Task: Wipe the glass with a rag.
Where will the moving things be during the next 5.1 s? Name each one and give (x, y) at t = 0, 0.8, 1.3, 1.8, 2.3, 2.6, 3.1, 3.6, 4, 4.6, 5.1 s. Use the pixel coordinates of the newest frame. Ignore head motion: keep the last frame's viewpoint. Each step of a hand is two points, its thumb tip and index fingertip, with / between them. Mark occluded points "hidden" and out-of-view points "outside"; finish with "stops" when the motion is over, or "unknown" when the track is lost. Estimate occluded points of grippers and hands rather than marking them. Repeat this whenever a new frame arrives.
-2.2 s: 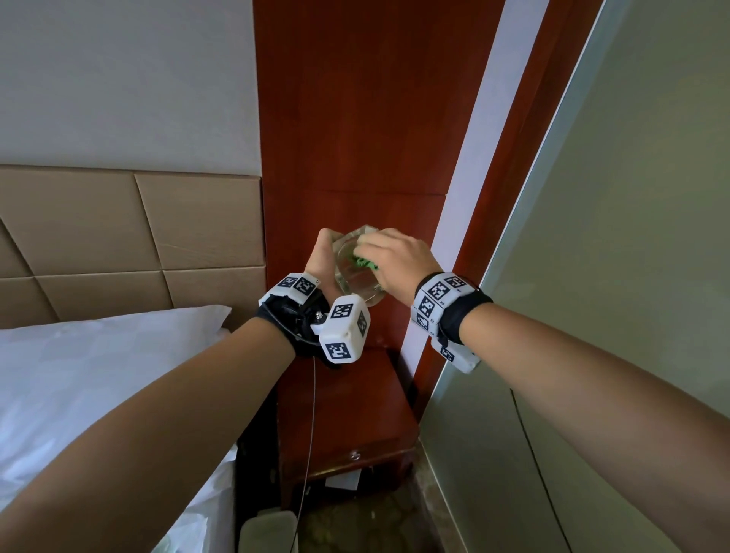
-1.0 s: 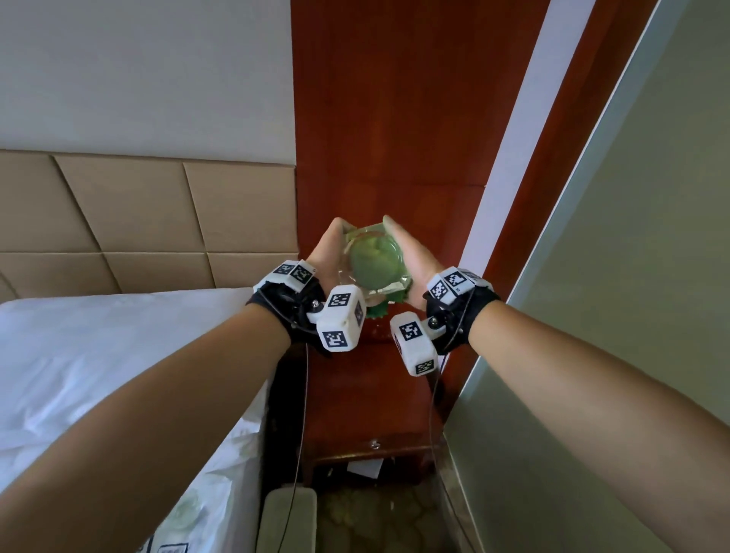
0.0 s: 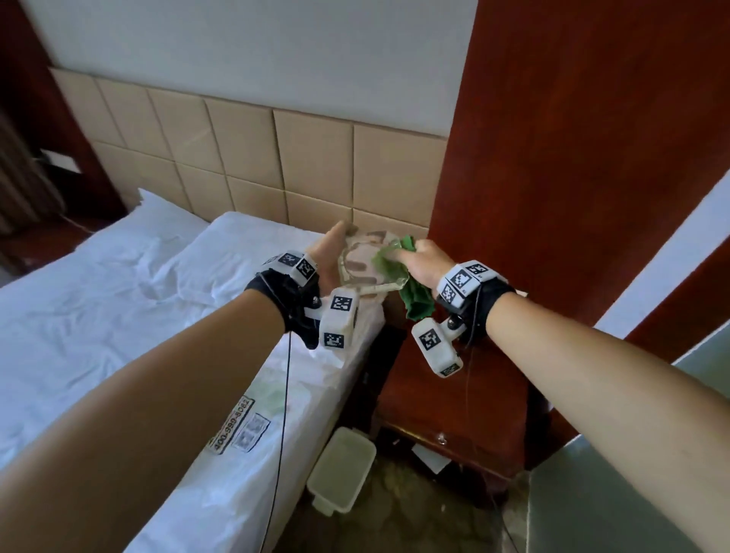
green rag: (408, 279) (197, 315) (165, 361) (205, 416) (212, 443) (219, 448) (216, 418) (247, 373) (259, 367) (258, 372) (253, 334)
clear glass ashtray: (370, 262) (149, 309) (128, 362) (176, 414) (201, 450) (205, 456) hidden hidden hidden hidden (201, 467)
clear drinking glass: hidden hidden hidden (248, 382) (248, 382) (248, 382) (248, 382) (248, 382) (248, 382) (252, 381) (240, 354)
left hand: (359, 232)/(375, 251) (166, 347)/(150, 287) (156, 398)/(137, 357) (197, 451)/(169, 426) (216, 481)/(190, 460) (218, 487)/(193, 465) (211, 445)/(203, 435) (236, 390)/(234, 379) (245, 387)/(244, 385) (250, 392)/(251, 378) (242, 366)/(245, 343)
right hand: (382, 253)/(395, 264) (164, 303)/(185, 307) (153, 370)/(161, 372) (196, 426)/(201, 425) (217, 449)/(223, 444) (219, 455)/(229, 449) (218, 423)/(223, 422) (248, 376)/(252, 380) (254, 373)/(258, 374) (256, 375)/(261, 374) (251, 343)/(259, 341)

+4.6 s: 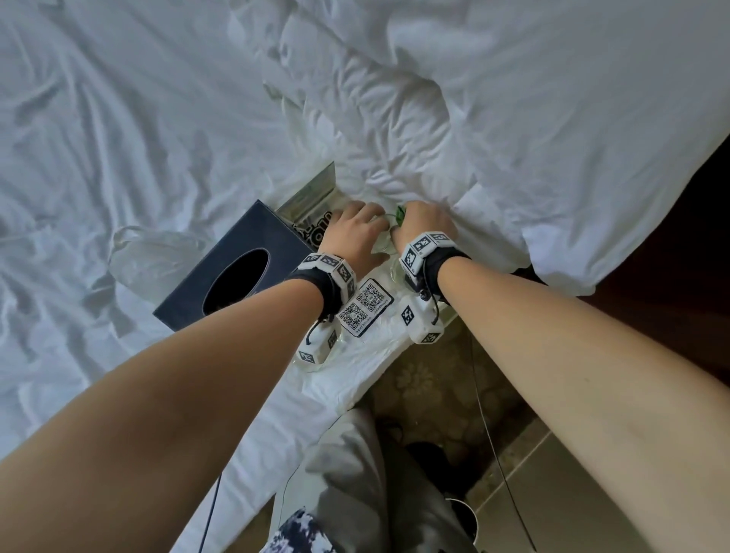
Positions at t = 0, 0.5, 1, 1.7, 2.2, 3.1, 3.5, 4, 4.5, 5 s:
green rag: (399, 216) (465, 203) outside hidden hidden hidden hidden hidden hidden hidden
clear drinking glass: (386, 231) (419, 247) outside hidden hidden hidden hidden hidden hidden hidden
left hand: (384, 260)/(386, 227) (423, 288)/(430, 211) (679, 486)/outside unknown
right hand: (397, 225)/(403, 220) (451, 227)/(473, 230) outside unknown

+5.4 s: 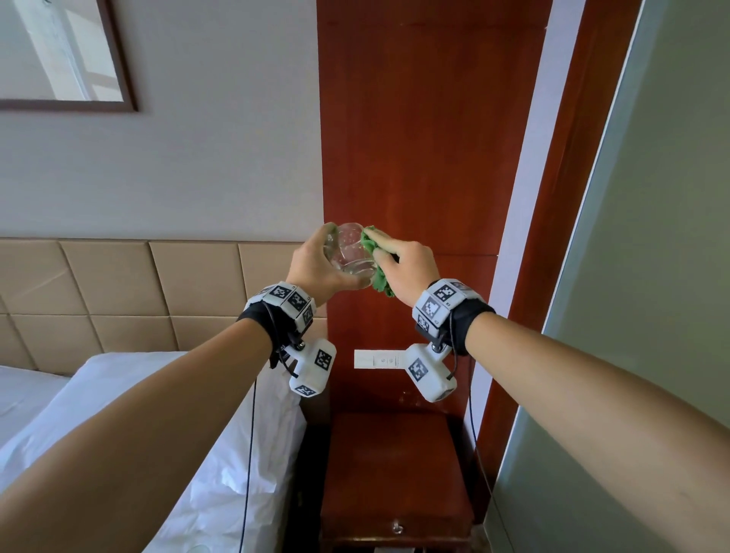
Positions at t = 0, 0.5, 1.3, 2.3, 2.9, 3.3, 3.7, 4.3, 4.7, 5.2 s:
green rag: (376, 263) (385, 268) (390, 259) (413, 263) (409, 263) (398, 262) (411, 264) (402, 265) (406, 263) (397, 263)
clear drinking glass: (350, 250) (359, 251) (371, 251) (392, 257) (391, 255) (379, 245) (394, 255) (383, 257) (390, 259) (382, 247)
left hand: (371, 280)/(338, 231) (379, 282)/(349, 232) (388, 282)/(368, 235) (415, 291)/(383, 232) (410, 287)/(388, 237) (395, 274)/(380, 245) (413, 288)/(396, 235) (406, 288)/(377, 234) (409, 288)/(384, 230) (398, 275)/(376, 236)
right hand: (379, 248)/(366, 228) (389, 247)/(380, 228) (386, 244)/(380, 228) (415, 244)/(407, 237) (411, 240)/(406, 227) (394, 262)/(387, 246) (412, 234)/(407, 227) (402, 249)/(396, 233) (405, 248)/(400, 228) (397, 259)/(389, 240)

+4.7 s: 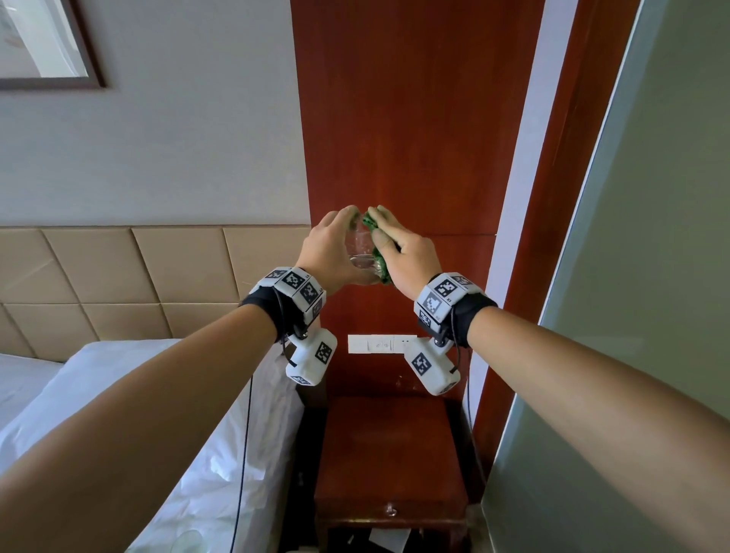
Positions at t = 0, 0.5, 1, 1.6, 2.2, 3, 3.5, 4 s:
green rag: (378, 249) (367, 248) (387, 249) (383, 249) (380, 254) (371, 246) (336, 243) (304, 247)
clear drinking glass: (362, 244) (353, 231) (360, 236) (368, 247) (360, 237) (352, 243) (318, 235) (289, 242)
left hand: (382, 276)/(356, 211) (371, 262)/(348, 218) (381, 269)/(351, 212) (387, 282)/(360, 211) (377, 269)/(353, 211) (372, 279)/(351, 209) (339, 271)/(313, 209) (307, 280)/(289, 214)
right hand: (376, 231)/(371, 208) (367, 244)/(358, 223) (388, 225)/(382, 213) (384, 223)/(377, 203) (379, 236)/(379, 214) (366, 214)/(354, 215) (327, 204)/(323, 197) (296, 219)/(295, 204)

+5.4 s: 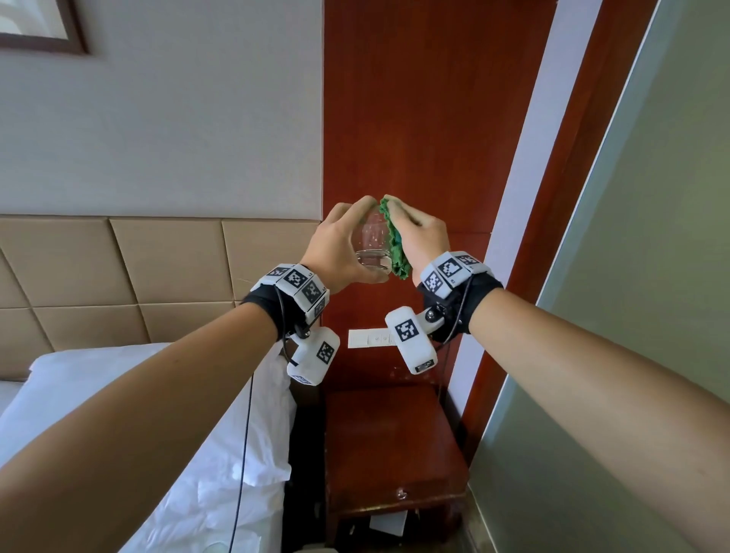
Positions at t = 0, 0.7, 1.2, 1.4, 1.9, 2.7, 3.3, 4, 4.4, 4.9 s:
green rag: (396, 242) (368, 242) (383, 251) (393, 249) (400, 242) (379, 239) (375, 231) (401, 249) (374, 228) (399, 247)
clear drinking glass: (373, 239) (358, 244) (365, 244) (369, 236) (379, 234) (367, 234) (367, 241) (380, 234) (370, 249) (374, 232)
left hand: (387, 278)/(372, 202) (381, 280)/(364, 221) (387, 283)/(368, 214) (392, 275)/(363, 214) (397, 274)/(372, 204) (389, 270)/(367, 219) (392, 274)/(368, 214) (404, 273)/(369, 221) (393, 280)/(363, 212) (403, 269)/(362, 205)
right hand: (387, 202)/(382, 197) (369, 247)/(361, 227) (378, 229)/(378, 207) (381, 230)/(385, 207) (400, 207)/(391, 197) (381, 236)/(373, 213) (377, 237)/(367, 209) (402, 219)/(392, 210) (376, 242)/(364, 218) (396, 226)/(392, 205)

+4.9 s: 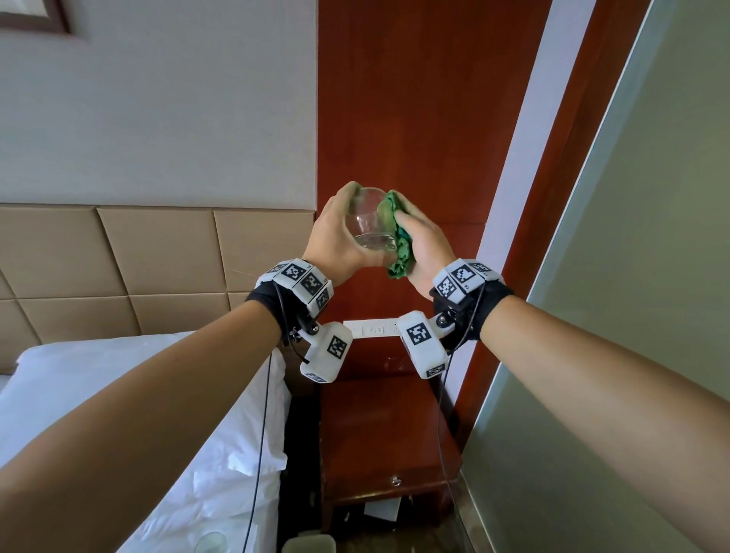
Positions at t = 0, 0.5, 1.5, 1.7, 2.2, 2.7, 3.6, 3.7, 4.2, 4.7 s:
green rag: (397, 236) (366, 225) (380, 238) (372, 261) (348, 274) (299, 332) (141, 503) (140, 520) (134, 543) outside
clear drinking glass: (372, 220) (358, 238) (367, 231) (354, 228) (330, 257) (279, 336) (94, 526) (96, 544) outside outside
left hand: (401, 257)/(360, 193) (379, 266)/(355, 197) (386, 274)/(362, 199) (372, 269)/(347, 191) (343, 294)/(329, 225) (269, 297)/(254, 305) (66, 535)/(82, 519) (67, 551)/(81, 532) outside outside
right hand: (394, 214)/(390, 193) (363, 236)/(351, 208) (385, 206)/(365, 225) (371, 219)/(347, 236) (339, 222)/(320, 256) (273, 300)/(277, 328) (90, 513)/(123, 505) (84, 536)/(124, 521) (129, 552)/(134, 530) outside

